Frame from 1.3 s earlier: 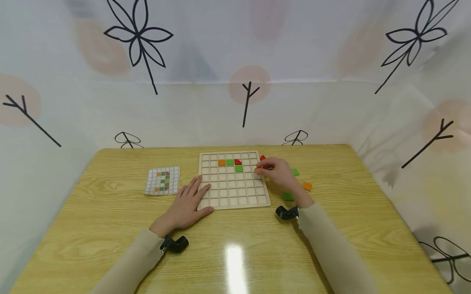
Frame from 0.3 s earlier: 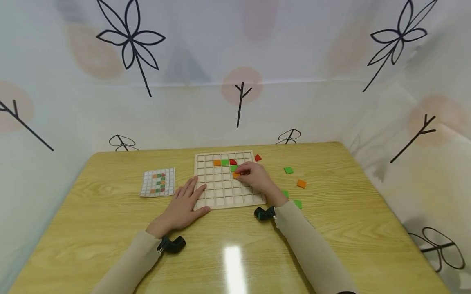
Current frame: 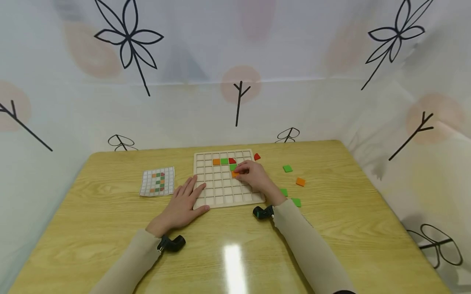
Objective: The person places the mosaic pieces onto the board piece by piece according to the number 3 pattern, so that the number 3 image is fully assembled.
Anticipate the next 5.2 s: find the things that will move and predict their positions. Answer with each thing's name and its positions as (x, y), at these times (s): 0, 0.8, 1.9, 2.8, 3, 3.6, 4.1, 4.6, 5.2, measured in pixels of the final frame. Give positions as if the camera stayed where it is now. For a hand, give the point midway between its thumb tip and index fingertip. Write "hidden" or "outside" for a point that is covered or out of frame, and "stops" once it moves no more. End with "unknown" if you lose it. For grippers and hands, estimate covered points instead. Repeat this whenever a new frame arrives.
green square tile: (284, 192) (284, 192) (284, 192) (284, 192) (284, 192) (282, 192) (281, 191) (279, 191) (263, 183)
right hand: (241, 175) (240, 176) (258, 169) (287, 189) (287, 192) (287, 193) (286, 193) (283, 192) (268, 184)

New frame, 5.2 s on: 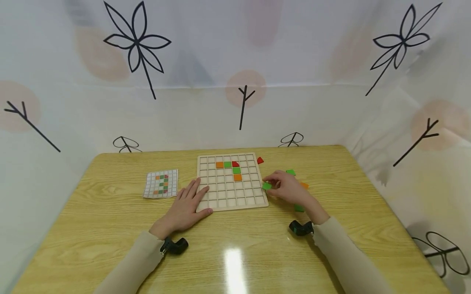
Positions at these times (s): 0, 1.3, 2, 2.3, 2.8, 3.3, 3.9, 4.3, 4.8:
green square tile: (266, 186) (230, 179) stops
right hand: (271, 188) (236, 180) (234, 181) (234, 180) (234, 180) (251, 172) (288, 187) (300, 197) (305, 207)

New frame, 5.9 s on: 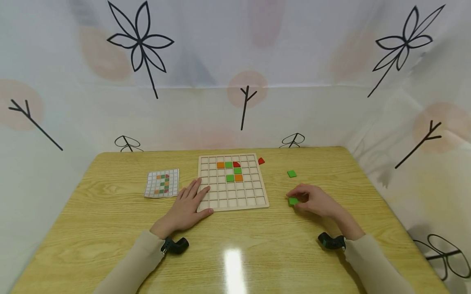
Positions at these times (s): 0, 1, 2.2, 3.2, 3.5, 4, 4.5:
green square tile: (293, 201) (249, 188) (239, 186) stops
red quarter-circle tile: (261, 161) (261, 161) (261, 161) (261, 161) (265, 164) (268, 167) (263, 174)
right hand: (297, 203) (255, 190) (245, 188) (268, 162) (268, 165) (271, 167) (266, 176)

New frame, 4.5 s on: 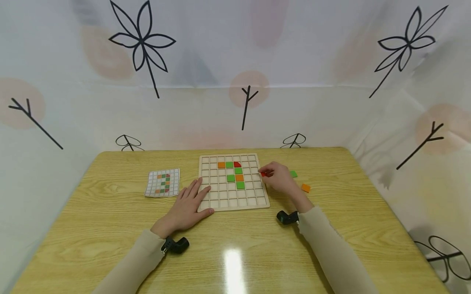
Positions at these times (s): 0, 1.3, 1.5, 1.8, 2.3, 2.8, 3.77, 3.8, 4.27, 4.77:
red quarter-circle tile: (264, 174) (241, 194) stops
green square tile: (294, 173) (294, 173) (294, 173) (294, 173) (293, 175) (292, 176) (232, 194) stops
right hand: (267, 176) (248, 196) (248, 195) (248, 195) (284, 177) (301, 178) (239, 197) (239, 197) (241, 194) (275, 181)

